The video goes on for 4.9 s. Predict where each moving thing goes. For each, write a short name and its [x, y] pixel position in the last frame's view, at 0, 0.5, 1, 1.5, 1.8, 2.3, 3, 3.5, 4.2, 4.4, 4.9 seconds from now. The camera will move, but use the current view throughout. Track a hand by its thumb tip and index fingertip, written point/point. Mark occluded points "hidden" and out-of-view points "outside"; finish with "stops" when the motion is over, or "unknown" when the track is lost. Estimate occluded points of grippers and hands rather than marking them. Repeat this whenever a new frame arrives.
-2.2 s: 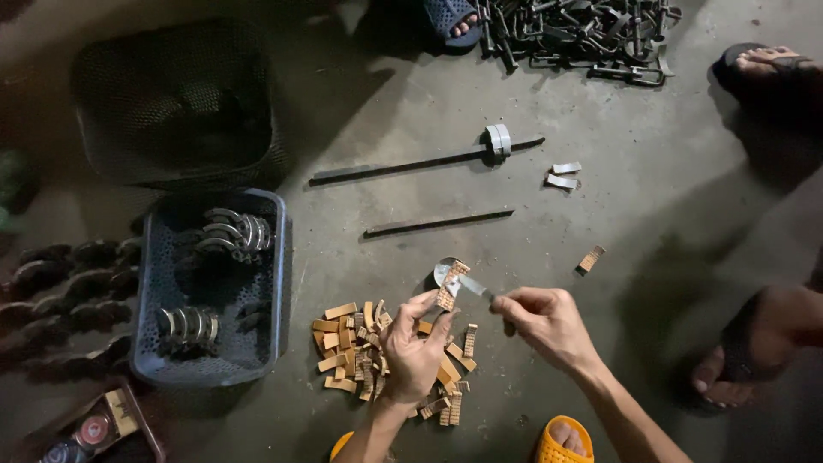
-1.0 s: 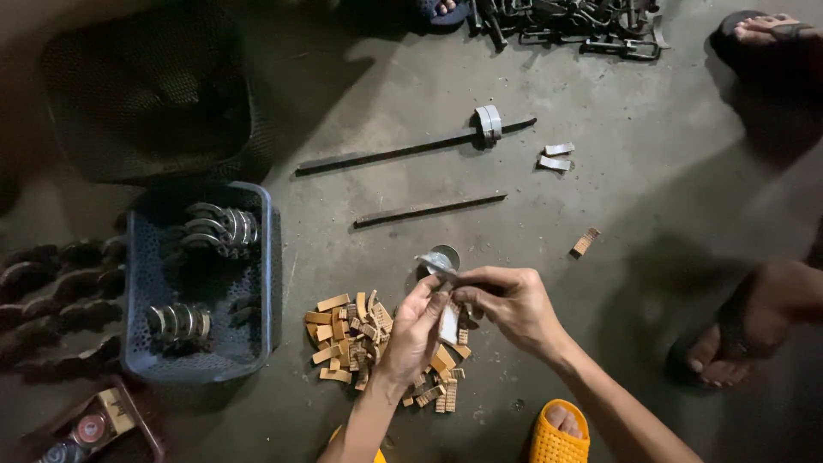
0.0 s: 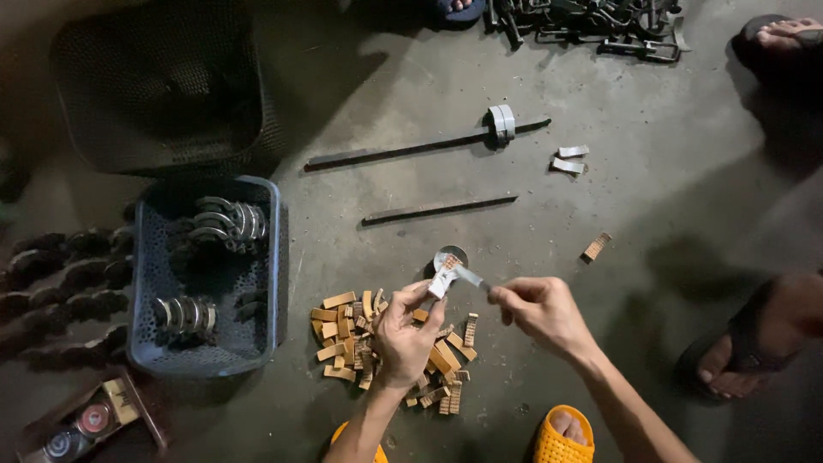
small metal spreading knife: [480, 283] [477, 279] [492, 321] [473, 343] [484, 347] [474, 278] [476, 299] [470, 293] stops
curved tan brake lining: [444, 277] [449, 284] [405, 225] [455, 104] [466, 98] stops
small round cup of grey adhesive: [451, 261] [451, 261] [451, 261] [451, 261] [451, 261] [453, 277] [465, 286] [452, 278] stops
left hand: [444, 304]/[429, 291] [449, 307]/[433, 298] [401, 245]/[391, 230] [443, 118]/[432, 106] [414, 187]/[412, 182] [455, 298]/[438, 249] [454, 303]/[458, 260] [432, 318]/[401, 275] [270, 331]/[259, 334] [256, 332]/[256, 337] [251, 335]/[245, 341]
right hand: [495, 296]/[489, 302] [486, 294]/[482, 294] [504, 335]/[497, 346] [456, 334]/[453, 338] [496, 361]/[494, 356] [487, 279]/[495, 292] [488, 305]/[493, 315] [479, 303]/[478, 308] [483, 300]/[488, 286] stops

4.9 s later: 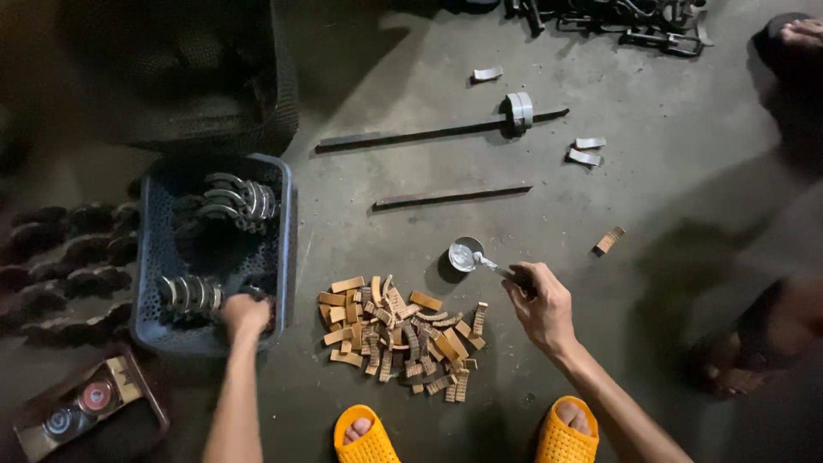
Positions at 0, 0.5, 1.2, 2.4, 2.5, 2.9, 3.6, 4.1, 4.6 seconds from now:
small metal spreading knife: [502, 271] [514, 285] [506, 312] [503, 336] [505, 325] [508, 343] [517, 332] [572, 271] [525, 318]
curved metal brake shoe: [252, 293] [394, 322] [474, 301] [483, 314] [482, 312] [484, 318] [506, 352] [482, 306] [505, 124]
left hand: [266, 307]/[259, 313] [399, 349]/[402, 324] [483, 350]/[477, 341] [484, 359]/[483, 353] [483, 358]/[483, 352] [486, 362]/[476, 359] [484, 389]/[485, 365] [465, 343]/[471, 338] [486, 166]/[485, 163]
right hand: [507, 281]/[510, 267] [531, 299]/[517, 306] [524, 324]/[520, 328] [519, 348]/[515, 347] [522, 339]/[516, 338] [525, 353]/[528, 349] [539, 348]/[535, 350] [577, 292]/[562, 302] [491, 373]/[485, 372]

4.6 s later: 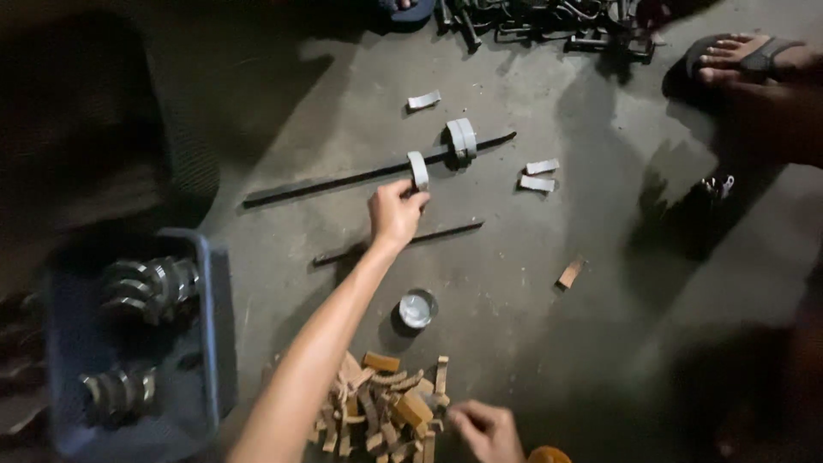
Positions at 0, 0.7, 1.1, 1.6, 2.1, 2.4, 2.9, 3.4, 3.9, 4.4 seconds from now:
small metal spreading knife: [475, 372] [445, 408] [450, 398] [546, 268] [510, 296] [463, 353] [451, 339] [398, 371] [412, 364] [428, 347]
curved tan brake lining: [570, 273] [570, 273] [570, 273] [555, 266] [480, 309] [410, 379] [346, 377] [347, 396] [352, 399] [353, 380]
curved metal brake shoe: [418, 171] [430, 153] stops
left hand: [422, 200]/[422, 195] [425, 198]/[426, 191] [369, 286]/[372, 275] [367, 319]/[369, 309] [403, 354]/[403, 325] [421, 381]/[422, 338] [370, 373]/[349, 355] [377, 396]/[355, 384] [382, 394]/[358, 391] [383, 386]/[365, 373]
right hand: [455, 420]/[449, 419] [458, 420]/[454, 419] [460, 413]/[458, 410] [544, 278]/[561, 272] [507, 319]/[514, 297] [453, 370]/[461, 330] [461, 367]/[452, 361] [412, 384]/[407, 398] [428, 379]/[428, 378] [447, 368]/[442, 356]

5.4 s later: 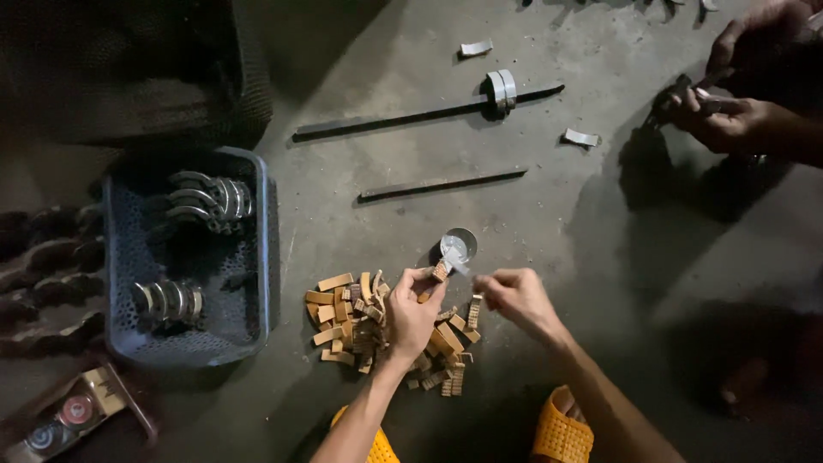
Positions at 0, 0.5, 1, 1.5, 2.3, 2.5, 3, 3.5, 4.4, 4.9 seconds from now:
small metal spreading knife: [471, 275] [475, 263] [487, 257] [475, 240] [474, 276] [467, 282] [475, 270] [479, 278] [467, 289] [469, 315]
curved tan brake lining: [446, 265] [448, 265] [446, 308] [460, 285] [438, 271] [435, 271] [444, 280] [436, 273] [378, 186] [503, 39]
left hand: [447, 283]/[436, 275] [450, 287]/[440, 279] [439, 289]/[450, 269] [458, 310]/[441, 280] [434, 298]/[419, 292] [436, 297]/[421, 295] [444, 308]/[430, 305] [437, 307]/[421, 296] [374, 216]/[362, 206] [496, 46]/[490, 47]
right hand: [480, 280]/[482, 298] [487, 269]/[484, 285] [488, 274]/[484, 263] [481, 272]/[476, 260] [487, 283]/[493, 309] [483, 294]/[483, 312] [488, 278]/[489, 301] [490, 301]/[489, 286] [476, 308]/[475, 297] unknown

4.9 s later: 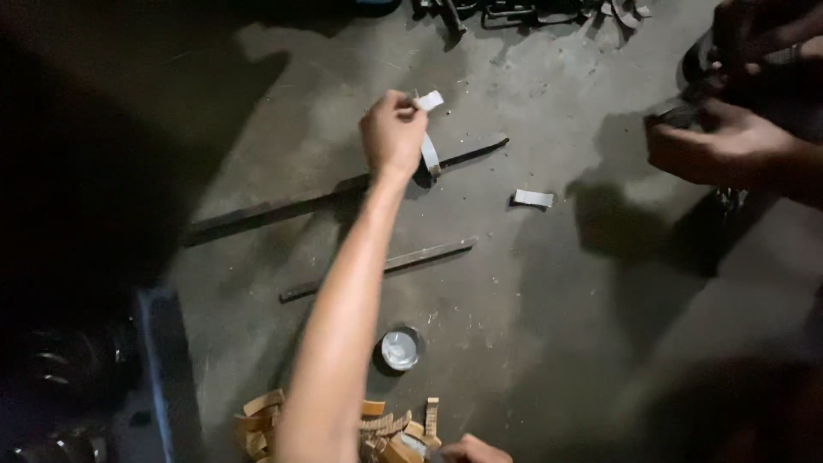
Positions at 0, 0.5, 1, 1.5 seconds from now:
small metal spreading knife: [426, 439] [433, 460] [449, 369] [437, 365]
curved tan brake lining: [427, 102] [438, 120] stops
small round cup of grey adhesive: [401, 347] [401, 347] [411, 348] [412, 371]
left hand: [420, 109]/[414, 109] [404, 164]/[401, 151] [428, 378]/[393, 316] [400, 367]/[412, 343]

